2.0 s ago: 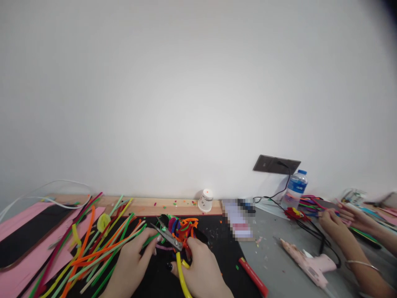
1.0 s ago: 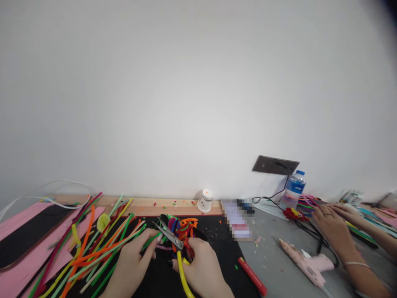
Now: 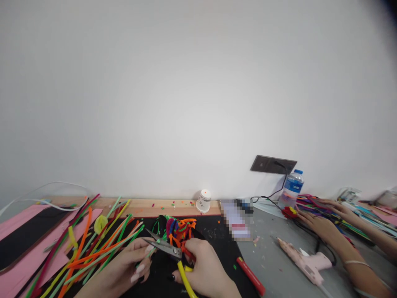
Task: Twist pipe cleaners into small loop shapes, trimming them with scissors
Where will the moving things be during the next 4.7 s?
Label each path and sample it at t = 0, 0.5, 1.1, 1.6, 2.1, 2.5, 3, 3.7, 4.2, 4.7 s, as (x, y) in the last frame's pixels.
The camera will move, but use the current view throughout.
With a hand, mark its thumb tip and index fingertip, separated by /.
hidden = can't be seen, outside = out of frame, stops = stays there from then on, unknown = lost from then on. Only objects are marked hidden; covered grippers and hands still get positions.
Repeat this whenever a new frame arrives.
scissors with red and yellow handles: (181, 257) (179, 249) (181, 250) (180, 253) (176, 271) (181, 261) (214, 231) (210, 233) stops
small two-tone green pipe cleaner loop: (145, 255) (153, 243) (156, 242) (150, 250) (140, 276) (144, 262) (159, 249) (173, 253) stops
left hand: (151, 246)/(152, 252) (159, 237)/(157, 242) (161, 237)/(160, 245) (156, 242)/(155, 250) (145, 264)/(145, 271) (148, 253)/(151, 256) (160, 240)/(163, 234) (170, 259)/(170, 255) (174, 253)/(169, 273) (175, 257)/(165, 277)
right hand: (177, 277)/(190, 266) (177, 271)/(187, 255) (180, 267)/(189, 261) (178, 272)/(190, 265) outside/(184, 277) (175, 281)/(181, 262) (213, 236)/(216, 230) (181, 240)/(184, 256) (178, 244)/(182, 260) (179, 247)/(182, 263)

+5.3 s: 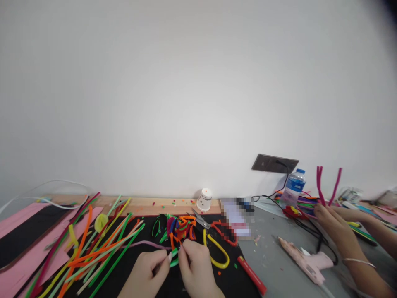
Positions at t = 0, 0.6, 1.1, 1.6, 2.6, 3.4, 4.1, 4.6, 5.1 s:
small two-tone green pipe cleaner loop: (175, 257) (175, 258) (176, 257) (173, 255) (157, 239) (156, 234) stops
cream pipe cleaner: (109, 252) (109, 252) (109, 252) (109, 252) (109, 252) (109, 252) (109, 252) (109, 252) (121, 250)
orange pipe cleaner: (102, 250) (102, 250) (102, 250) (102, 250) (102, 250) hidden hidden hidden (104, 237)
left hand: (172, 256)/(157, 274) (178, 254)/(169, 275) (176, 253)/(169, 279) (174, 253)/(167, 279) (164, 241)/(155, 256) (124, 224)/(129, 223) (127, 219)/(134, 211) (121, 225)/(132, 219) (129, 230)/(132, 228)
right hand: (182, 248)/(186, 264) (179, 248)/(184, 265) (178, 248)/(178, 265) (183, 244)/(188, 259) (193, 236)/(194, 254) stops

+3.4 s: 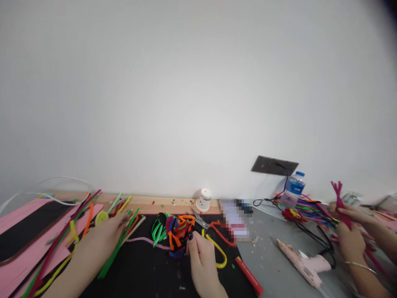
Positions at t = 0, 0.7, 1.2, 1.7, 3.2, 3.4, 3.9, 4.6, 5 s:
pair of green and mint pipe cleaners: hidden hidden hidden (122, 232) (164, 257) (160, 250) (162, 254) (124, 234) (144, 236)
cream pipe cleaner: (121, 244) (121, 244) (121, 244) (121, 246) (160, 266) (151, 259) (162, 266) (178, 269) (179, 271)
orange pipe cleaner: hidden hidden hidden (104, 234) (113, 238) stops
green pipe cleaner: hidden (123, 247) (123, 247) (123, 247) (148, 262) (145, 261) (150, 261) (122, 243) (121, 243)
left hand: (124, 222)/(129, 221) (127, 216)/(134, 209) (121, 222)/(131, 217) (129, 227)/(132, 226) (162, 257)/(164, 264) (158, 249)/(161, 256) (163, 255)/(167, 258) (129, 228)/(132, 229) (151, 234)/(156, 232)
right hand: (192, 237)/(193, 255) (192, 237)/(193, 255) (191, 236)/(193, 254) (192, 236)/(193, 253) (184, 234)/(185, 248) (193, 230)/(193, 247) (184, 233)/(182, 250) (194, 228)/(191, 243) (194, 232)/(197, 222)

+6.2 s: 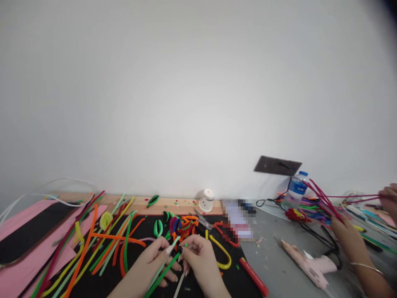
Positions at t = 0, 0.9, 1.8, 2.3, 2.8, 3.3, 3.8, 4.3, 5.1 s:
pair of green and mint pipe cleaners: (163, 270) (171, 272) (169, 272) (172, 278) (170, 282) (171, 277) (171, 273) (169, 265) (168, 267)
left hand: (176, 243)/(170, 255) (181, 251)/(174, 265) (179, 260)/(166, 281) unknown
right hand: (178, 247)/(181, 249) (177, 248)/(183, 251) (183, 249)/(183, 259) (180, 257)/(182, 269) (178, 262)/(181, 273) (180, 259)/(184, 269) (178, 256)/(183, 271) (182, 242)/(187, 258) (181, 248)/(184, 266)

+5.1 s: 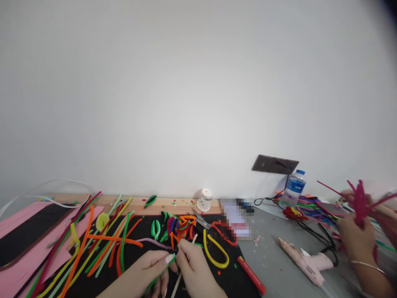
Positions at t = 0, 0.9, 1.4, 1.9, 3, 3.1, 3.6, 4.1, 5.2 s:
pair of green and mint pipe cleaners: (165, 267) (166, 272) (166, 271) (167, 272) (167, 275) (167, 274) (166, 264) (172, 266) (166, 258)
left hand: (176, 252)/(176, 271) (176, 257)/(170, 279) (177, 259)/(172, 276) (177, 260)/(171, 279) (176, 264)/(171, 285) (176, 263)/(172, 283) (175, 257)/(171, 277) (179, 262)/(174, 281) (167, 237)/(172, 245)
right hand: (178, 248)/(181, 266) (177, 256)/(180, 269) (178, 256)/(177, 270) (179, 255)/(182, 267) (174, 255)/(180, 268) (174, 253)/(179, 267) (187, 234)/(186, 246) (186, 236)/(185, 246) (166, 263)/(172, 259)

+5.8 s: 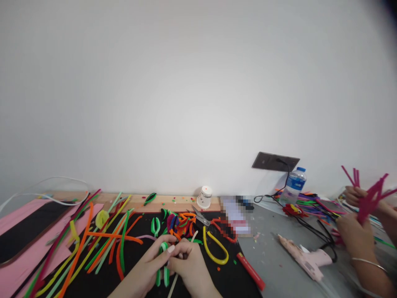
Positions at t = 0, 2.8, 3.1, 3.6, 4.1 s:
pair of green and mint pipe cleaners: (163, 261) (164, 263) (165, 263) (154, 241) (152, 242)
cream pipe cleaner: (179, 270) (179, 270) (179, 270) (179, 270) (189, 246)
left hand: (175, 245)/(177, 242) (165, 235)/(173, 227) (168, 239)/(178, 235) (166, 237)/(168, 236) (162, 232)/(166, 231)
right hand: (164, 263)/(168, 262) (167, 259)/(162, 258) (166, 254)/(164, 263) (186, 249)/(185, 260) (187, 243)/(177, 240)

